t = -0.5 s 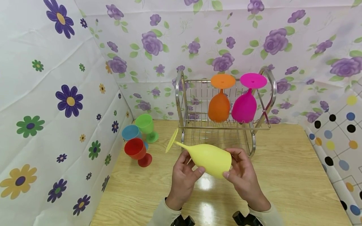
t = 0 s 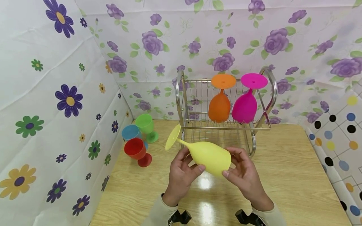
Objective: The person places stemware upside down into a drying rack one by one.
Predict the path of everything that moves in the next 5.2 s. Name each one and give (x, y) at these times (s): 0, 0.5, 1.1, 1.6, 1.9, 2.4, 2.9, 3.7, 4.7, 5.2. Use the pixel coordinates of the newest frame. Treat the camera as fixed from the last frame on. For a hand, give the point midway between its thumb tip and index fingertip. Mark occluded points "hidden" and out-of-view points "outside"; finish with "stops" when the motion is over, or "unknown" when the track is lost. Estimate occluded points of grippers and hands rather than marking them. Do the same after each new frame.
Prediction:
yellow plastic wine glass: (206, 156) (201, 147) (189, 125) (187, 107) (190, 101) (194, 100) (197, 101) (197, 102) (195, 103) (195, 104)
left hand: (198, 153) (194, 146) (182, 123) (181, 106) (185, 100) (191, 100) (193, 101) (193, 103) (189, 103) (159, 115)
right hand: (221, 159) (228, 157) (236, 152) (241, 148) (246, 145) (248, 142) stops

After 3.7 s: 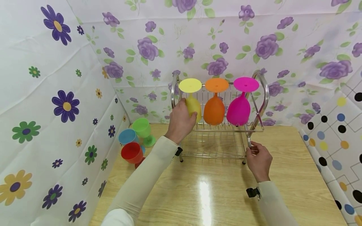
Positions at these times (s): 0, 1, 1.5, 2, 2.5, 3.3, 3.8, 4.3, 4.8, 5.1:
red plastic wine glass: (133, 154) (133, 154) (133, 154) (133, 154) (133, 154) (134, 153) (135, 153) (135, 154) (135, 154) (145, 155)
left hand: (188, 106) (184, 106) (155, 118) (136, 131) (125, 141) (128, 152) (131, 153) (133, 155) (133, 154) (142, 155)

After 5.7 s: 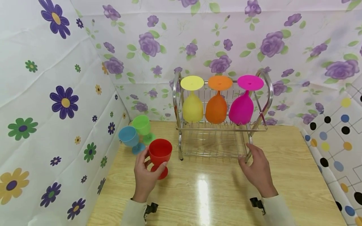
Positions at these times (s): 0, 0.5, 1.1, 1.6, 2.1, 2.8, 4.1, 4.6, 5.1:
red plastic wine glass: (160, 154) (176, 156) (199, 164) (210, 174) (212, 175) (212, 164) (214, 166) (212, 165) (209, 162)
left hand: (157, 152) (174, 155) (198, 163) (209, 172) (211, 174) (202, 169) (206, 162) (205, 162) (203, 159)
right hand: (239, 149) (233, 155) (221, 165) (214, 172) (213, 172) (221, 165) (224, 165) (223, 164) (237, 158)

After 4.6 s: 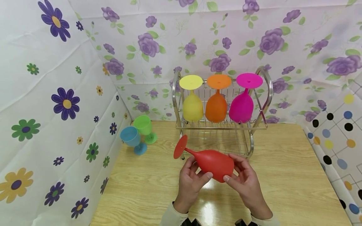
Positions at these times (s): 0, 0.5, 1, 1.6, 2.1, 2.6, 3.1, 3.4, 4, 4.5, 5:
red plastic wine glass: (211, 163) (208, 161) (212, 158) (216, 155) (219, 151) (221, 148) (224, 145) (227, 142) (232, 141) stops
left hand: (205, 161) (203, 158) (208, 155) (214, 153) (217, 149) (219, 146) (222, 143) (225, 139) (230, 138) (230, 139) (225, 137)
right hand: (223, 163) (238, 156) (245, 150) (250, 146) (249, 144) stops

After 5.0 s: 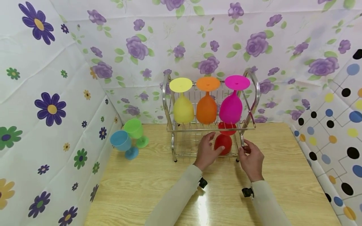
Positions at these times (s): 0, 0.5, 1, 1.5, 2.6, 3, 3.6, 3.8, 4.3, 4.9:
blue plastic wine glass: (123, 143) (123, 143) (123, 143) (123, 143) (122, 142) (122, 142) (121, 142) (121, 144) (120, 146) (138, 148)
left hand: (216, 138) (201, 140) (171, 144) (140, 148) (121, 146) (121, 143) (121, 142) (120, 143) (119, 145) (136, 147)

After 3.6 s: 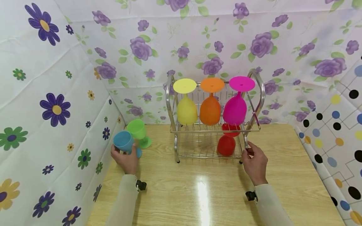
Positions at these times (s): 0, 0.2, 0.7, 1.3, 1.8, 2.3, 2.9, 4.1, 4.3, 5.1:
blue plastic wine glass: (124, 143) (124, 144) (123, 147) (141, 149) (160, 156) (180, 160) (199, 172) (211, 172) (210, 169) (207, 169)
left hand: (124, 142) (123, 144) (122, 145) (139, 148) (158, 154) (179, 161) (199, 172) (204, 177) (202, 177) (195, 167)
right hand: (242, 144) (242, 144) (242, 145) (240, 150) (230, 157) (221, 165) (211, 175) (216, 174) (217, 172) (216, 170)

